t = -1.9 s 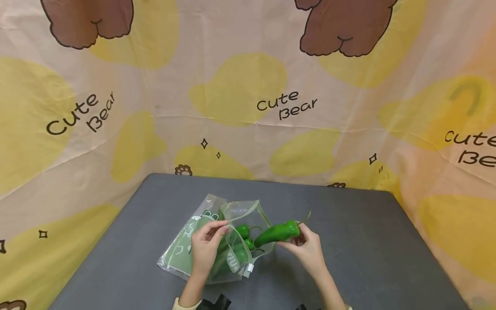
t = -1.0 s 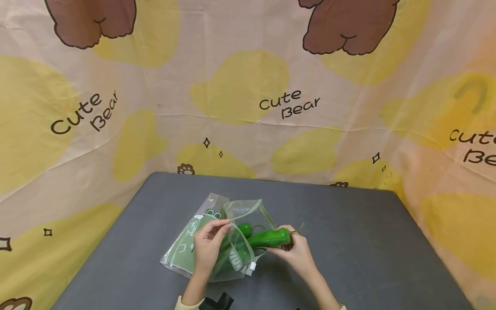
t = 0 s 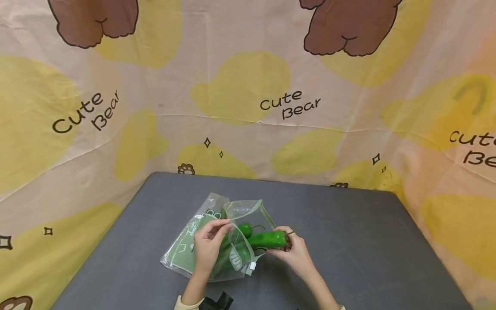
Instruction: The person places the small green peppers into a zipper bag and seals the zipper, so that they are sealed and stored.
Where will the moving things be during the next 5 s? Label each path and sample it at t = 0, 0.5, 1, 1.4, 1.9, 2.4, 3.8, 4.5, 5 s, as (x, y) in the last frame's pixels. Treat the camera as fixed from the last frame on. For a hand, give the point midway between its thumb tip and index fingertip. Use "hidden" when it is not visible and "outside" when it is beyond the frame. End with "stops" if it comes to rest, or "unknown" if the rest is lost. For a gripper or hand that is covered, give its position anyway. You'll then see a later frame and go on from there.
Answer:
clear zipper bag with green dinosaur print: (220, 240) (220, 240) (220, 239) (220, 239) (221, 240) (222, 239) (232, 239) (234, 242) (235, 243)
small green pepper: (262, 240) (263, 239) (249, 240) (237, 247) (237, 247) hidden hidden hidden hidden
left hand: (226, 225) (227, 225) (227, 225) (228, 225) (230, 226) (242, 227) (283, 234) (287, 243) (288, 246)
right hand: (267, 242) (269, 240) (270, 237) (269, 235) (270, 235) (269, 240) (282, 282) (285, 293) (283, 294)

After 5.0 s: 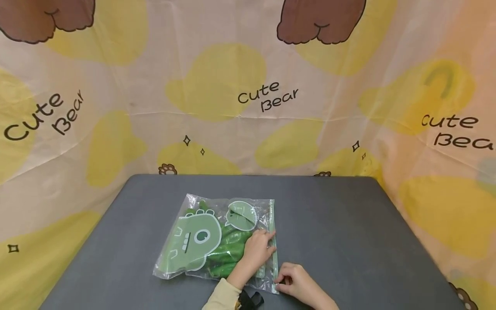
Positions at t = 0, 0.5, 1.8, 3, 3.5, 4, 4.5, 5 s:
left hand: (274, 239) (276, 289) (272, 295) (271, 292) (272, 292) (274, 295) stops
right hand: (271, 287) (272, 285) (271, 265) (270, 236) (269, 226) (268, 221) (266, 215) (267, 210)

